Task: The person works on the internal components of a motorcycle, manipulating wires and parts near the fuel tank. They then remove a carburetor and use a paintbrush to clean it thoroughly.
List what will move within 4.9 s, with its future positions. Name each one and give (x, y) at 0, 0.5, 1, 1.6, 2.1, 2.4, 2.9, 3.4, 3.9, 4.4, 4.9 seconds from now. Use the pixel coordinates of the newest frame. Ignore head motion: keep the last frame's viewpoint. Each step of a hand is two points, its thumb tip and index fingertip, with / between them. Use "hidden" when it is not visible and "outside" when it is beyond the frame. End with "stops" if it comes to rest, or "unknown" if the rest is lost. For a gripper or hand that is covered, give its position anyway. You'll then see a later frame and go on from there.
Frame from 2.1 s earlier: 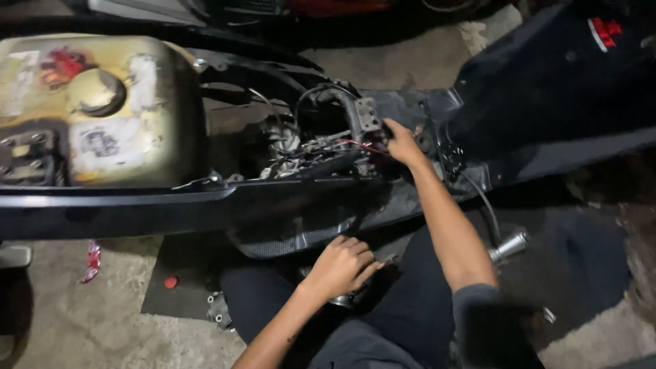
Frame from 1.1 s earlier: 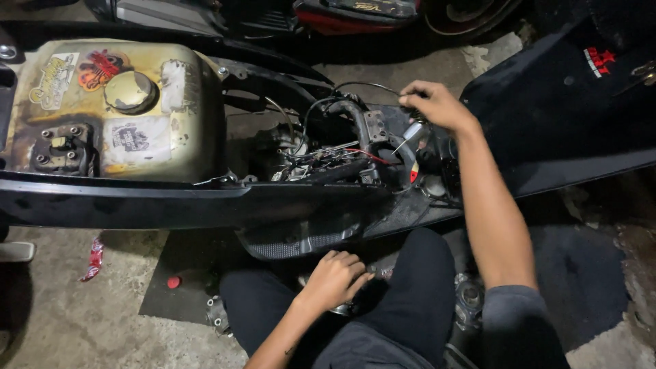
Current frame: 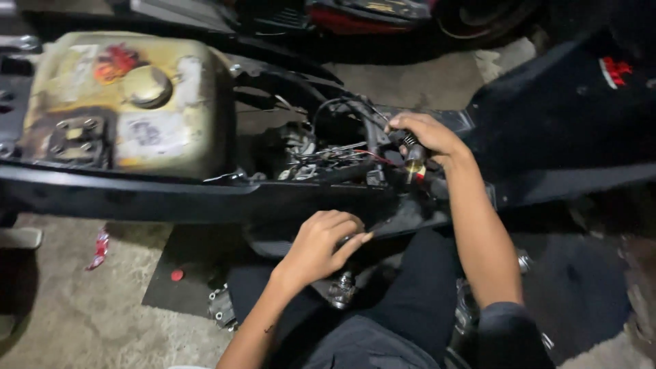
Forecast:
throttle slide with needle on black cable: (415, 156) (419, 172) (412, 169) (406, 166) (439, 178) (439, 178) (439, 178) (439, 178) (439, 178) (439, 178) hidden
left hand: (368, 237)/(359, 240) (381, 234)/(371, 238) (384, 242)/(374, 246) (385, 250)/(378, 252) (387, 255)/(380, 257) (384, 266)/(378, 269) (397, 292)/(394, 290) (409, 294)/(415, 290) (422, 295)/(417, 290) (378, 282)/(376, 276) (361, 305)/(339, 281)
right hand: (390, 123)/(390, 126) (403, 147)/(399, 144) (401, 136)/(394, 135) (413, 127)/(395, 135) (422, 131)/(405, 137) (440, 165)/(430, 182) (475, 265)/(473, 262) (459, 303)/(464, 310) (466, 282)/(466, 280) (424, 300)/(427, 305) (385, 307)/(385, 306)

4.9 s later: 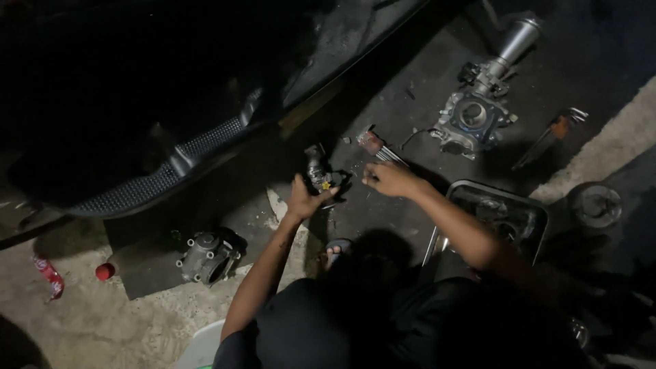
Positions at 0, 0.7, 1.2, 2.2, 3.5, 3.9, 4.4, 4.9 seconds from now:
silver carburetor with flared intake: (321, 179) (323, 183) (359, 178) (361, 165) (356, 161) (349, 160) stops
left hand: (336, 191)/(305, 177) (320, 189)/(306, 177) (352, 190)/(342, 159) (386, 189)/(354, 134) (371, 199)/(333, 134) (365, 198)/(328, 131) stops
right hand: (364, 179)/(366, 177) (378, 184)/(378, 181) (366, 170)/(368, 152) (407, 137)/(392, 126) (389, 162)/(391, 185) (385, 165)/(385, 180) (388, 168)/(384, 181) (384, 169)/(382, 172)

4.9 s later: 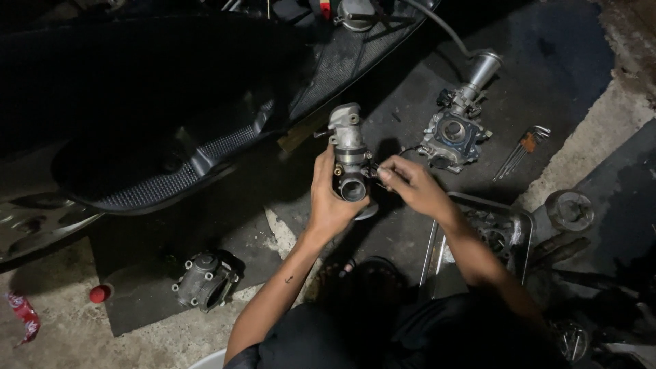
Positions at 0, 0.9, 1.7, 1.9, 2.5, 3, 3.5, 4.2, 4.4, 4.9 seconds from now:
silver carburetor with flared intake: (352, 164) (361, 166) (381, 187) (378, 183) (375, 174) (372, 173) (364, 191) (372, 189) stops
left hand: (368, 196)/(332, 141) (375, 202)/(342, 149) (371, 185)/(351, 148) (371, 190)/(355, 149) (384, 219)/(360, 149) (384, 210)/(352, 147) (364, 168)/(363, 167) (374, 165)/(361, 165) (364, 163)/(352, 169) (362, 169)/(349, 172)
right hand: (382, 172)/(379, 176) (383, 171)/(381, 146) (393, 165)/(378, 157) (385, 157)/(376, 149) (381, 153)/(377, 152) (382, 150)/(373, 148) (377, 163)/(371, 149) (385, 156)/(370, 151) stops

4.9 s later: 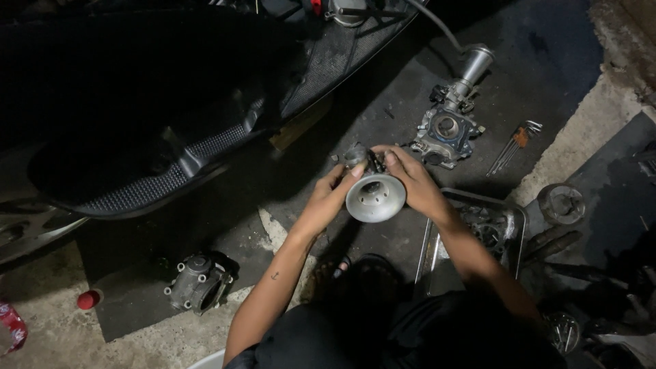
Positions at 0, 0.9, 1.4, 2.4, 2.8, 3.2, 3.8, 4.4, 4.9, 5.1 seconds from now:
silver carburetor with flared intake: (371, 184) (369, 172) (380, 166) (351, 174) (356, 174) (368, 169) (371, 173) (371, 174) (372, 161) (363, 173)
left hand: (359, 166)/(345, 169) (331, 158)/(355, 176) (339, 166)/(360, 164) (378, 208)/(365, 163) (372, 207)/(325, 142) (358, 204)/(329, 144) (352, 199)/(342, 154) (348, 205)/(352, 150) (354, 167)/(344, 149) (343, 168)/(342, 163)
right hand: (387, 152)/(370, 149) (387, 142)/(379, 155) (398, 150)/(389, 163) (390, 171)/(374, 160) (399, 155)/(382, 140) (384, 163)/(366, 140) (423, 152)/(377, 138) (390, 167)/(378, 151) (393, 149)/(383, 138) (379, 163)/(373, 146)

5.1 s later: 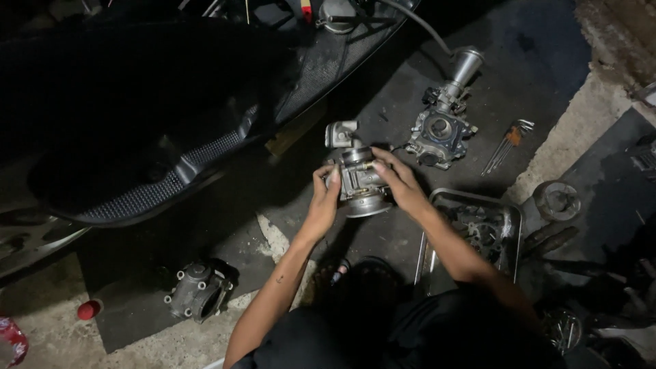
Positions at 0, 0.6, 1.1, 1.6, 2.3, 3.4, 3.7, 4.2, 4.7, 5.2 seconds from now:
silver carburetor with flared intake: (359, 176) (354, 176) (356, 175) (358, 176) (363, 167) (363, 174) (358, 171) (357, 173) (356, 190) (325, 210)
left hand: (338, 172)/(338, 167) (334, 170)/(331, 164) (334, 168)/(333, 162) (337, 168)/(336, 162) (361, 181)/(340, 156) (363, 188)/(346, 155) (360, 186)/(332, 153) (362, 194)/(338, 161) (367, 197)/(338, 173) (341, 215)/(321, 205)
right hand: (373, 166)/(368, 150) (380, 172)/(382, 176) (381, 174)/(381, 174) (386, 176)/(385, 177) (393, 153)/(385, 154) (400, 156)/(386, 158) (391, 153)/(384, 151) (394, 156)/(388, 157) (376, 167)/(381, 165) (327, 174)/(331, 173)

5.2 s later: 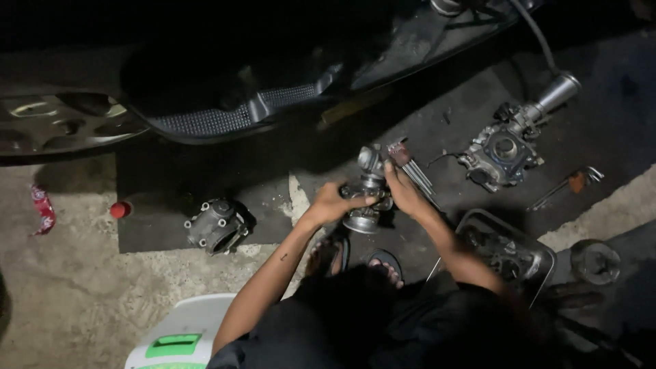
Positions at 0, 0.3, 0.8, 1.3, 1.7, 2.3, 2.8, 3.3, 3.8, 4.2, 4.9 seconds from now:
silver carburetor with flared intake: (366, 192) (356, 181) (352, 178) (342, 178) (350, 177) (383, 171) (400, 148) (396, 148) stops
paintbrush with red-tipped handle: outside outside outside outside outside (520, 150) (497, 151) (444, 168) (439, 183) (440, 180) (447, 173)
left hand: (381, 201)/(361, 185) (364, 195)/(348, 175) (358, 187)/(341, 170) (349, 186)/(335, 168) (354, 186)/(343, 168) (371, 145)/(372, 156) (381, 115)/(385, 124) (377, 125)/(379, 134) (376, 126)/(375, 131) (380, 130)/(377, 135) (373, 130)/(373, 136)
right hand: (383, 157)/(383, 157) (411, 104)/(411, 98) (406, 2)/outside outside outside (538, 142)/(537, 150) (490, 154)/(488, 135) (437, 167)/(438, 163) (423, 166)/(420, 164) (418, 164)/(419, 162) (431, 163)/(428, 157)

